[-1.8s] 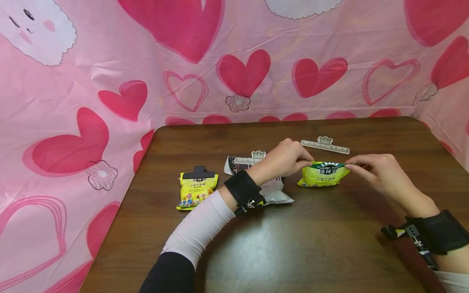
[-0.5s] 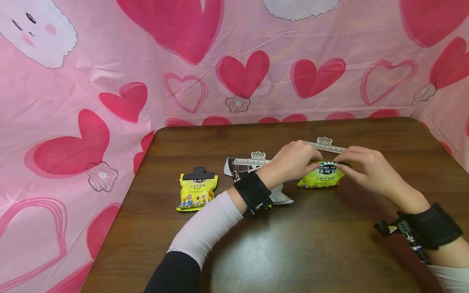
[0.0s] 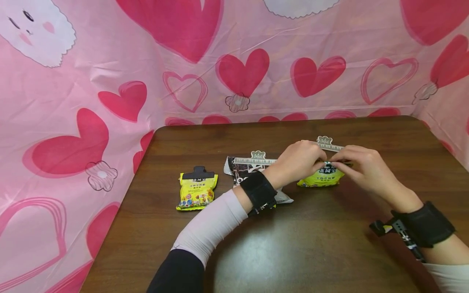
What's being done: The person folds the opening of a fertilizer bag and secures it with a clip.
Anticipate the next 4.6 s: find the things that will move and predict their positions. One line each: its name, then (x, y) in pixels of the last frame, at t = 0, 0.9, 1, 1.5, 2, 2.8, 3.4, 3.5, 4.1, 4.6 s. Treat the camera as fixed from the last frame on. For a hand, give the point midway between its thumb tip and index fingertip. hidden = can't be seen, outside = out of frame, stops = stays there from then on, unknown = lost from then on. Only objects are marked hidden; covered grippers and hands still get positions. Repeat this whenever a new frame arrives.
left hand: (323, 165) (320, 166) (320, 166) (317, 165) (317, 166) (308, 164) (304, 164) stops
right hand: (332, 165) (333, 168) (335, 168) (337, 167) (341, 169) (345, 167) (343, 167) (343, 166) (343, 165) (341, 149)

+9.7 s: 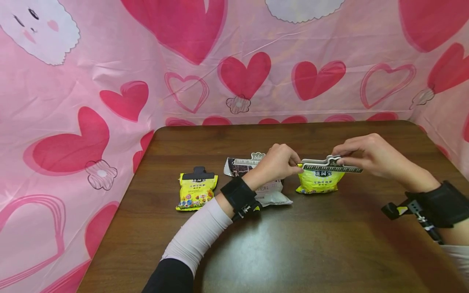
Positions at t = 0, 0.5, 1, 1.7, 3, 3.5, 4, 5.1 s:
yellow fertilizer bag: (320, 178) (319, 179) (319, 179) (319, 180) (325, 184) (331, 187) stops
left hand: (302, 169) (300, 169) (300, 172) (301, 174) (309, 173) (311, 171) (307, 168) (302, 170)
right hand: (336, 161) (331, 163) (329, 163) (328, 165) (344, 173) (346, 172) (341, 170) (338, 169)

